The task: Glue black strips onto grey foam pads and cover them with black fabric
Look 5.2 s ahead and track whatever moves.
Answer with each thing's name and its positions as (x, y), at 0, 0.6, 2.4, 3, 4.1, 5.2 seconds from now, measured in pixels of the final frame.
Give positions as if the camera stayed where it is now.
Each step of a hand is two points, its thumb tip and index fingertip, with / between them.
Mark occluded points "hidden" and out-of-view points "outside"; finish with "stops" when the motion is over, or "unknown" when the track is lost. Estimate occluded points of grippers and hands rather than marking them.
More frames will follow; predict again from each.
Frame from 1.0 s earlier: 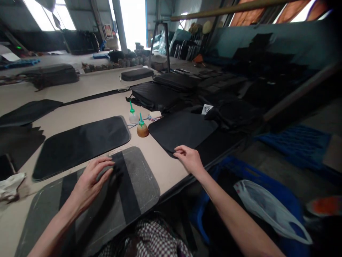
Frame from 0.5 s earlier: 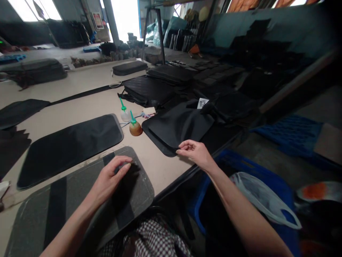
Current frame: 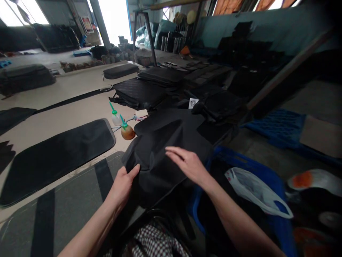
black fabric sheet: (163, 158) (167, 156) (63, 232) (71, 237) (69, 234) (74, 223)
left hand: (143, 164)/(142, 162) (134, 174)/(132, 166) outside outside outside (59, 226)/(55, 203)
right hand: (172, 156)/(168, 150) (193, 138)/(200, 141) (129, 191)/(137, 190) (128, 197)/(138, 186) (127, 197)/(132, 174) (126, 181)/(126, 170)

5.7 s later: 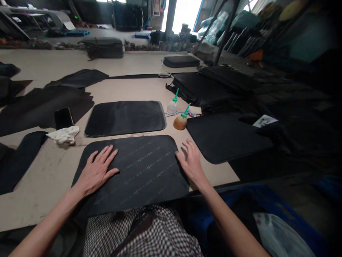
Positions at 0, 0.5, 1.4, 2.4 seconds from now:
left hand: (116, 169)/(117, 151) (113, 161)/(111, 144) (117, 194)/(111, 172) unknown
right hand: (178, 153)/(181, 143) (154, 148)/(159, 135) (148, 184)/(151, 163) (166, 146)/(167, 138)

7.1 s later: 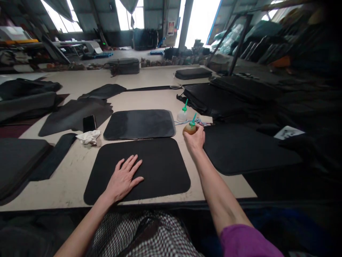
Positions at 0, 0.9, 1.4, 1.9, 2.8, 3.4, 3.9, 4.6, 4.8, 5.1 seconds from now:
amber glue bottle with green nozzle: (190, 130) (186, 147) (201, 145) (141, 159) (83, 187) (100, 152) (143, 145) (192, 149) (204, 163) (217, 186)
right hand: (185, 132)/(195, 126) (184, 152)/(188, 138) (205, 147)/(196, 139) (143, 164)/(145, 150) (96, 188)/(93, 172) (106, 155)/(101, 145) (145, 148)/(144, 138) (188, 154)/(192, 142) (200, 166)/(202, 153) (213, 190)/(213, 173)

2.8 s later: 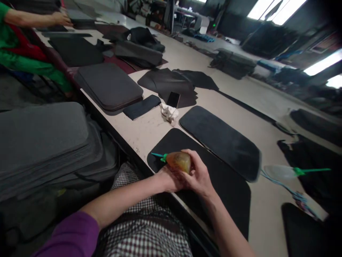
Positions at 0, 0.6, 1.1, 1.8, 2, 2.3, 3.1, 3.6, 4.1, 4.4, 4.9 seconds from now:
amber glue bottle with green nozzle: (178, 161) (191, 139) (237, 171) (312, 242) outside outside (195, 191) (204, 197) outside (323, 234) outside
right hand: (178, 167)/(182, 153) (189, 144)/(194, 132) (233, 174)/(242, 164) (298, 239)/(318, 234) outside outside (189, 194)/(198, 182) (206, 203)/(205, 187) outside (314, 230)/(328, 227) outside

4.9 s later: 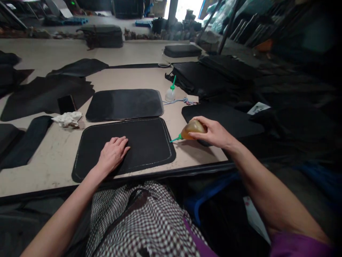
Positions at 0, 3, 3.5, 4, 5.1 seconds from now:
amber glue bottle with green nozzle: (193, 130) hidden hidden hidden (175, 108)
left hand: (129, 148)/(129, 141) outside unknown

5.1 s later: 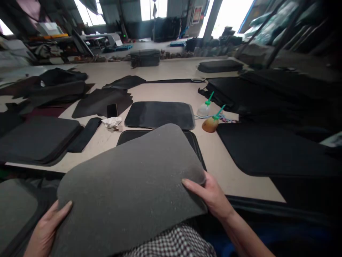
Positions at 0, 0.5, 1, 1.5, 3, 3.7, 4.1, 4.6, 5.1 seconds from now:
plain grey foam pad: (134, 191) (162, 169) (162, 168) (161, 159) (160, 155) (170, 163) (163, 158) (161, 154) (159, 158)
left hand: (75, 202)/(75, 194) (124, 160)/(119, 162) (121, 156)/(118, 156) (125, 146)/(122, 148) (120, 145)/(117, 147) (101, 147)/(102, 137) (91, 145)/(105, 146) (121, 154)/(120, 149) (125, 155)/(122, 145)
right hand: (185, 181)/(181, 173) (204, 170)/(203, 172) (207, 170)/(202, 169) (201, 163)/(203, 164) (203, 159)/(201, 159) (238, 146)/(229, 138) (228, 144)/(211, 140) (197, 163)/(196, 153) (195, 163)/(195, 153)

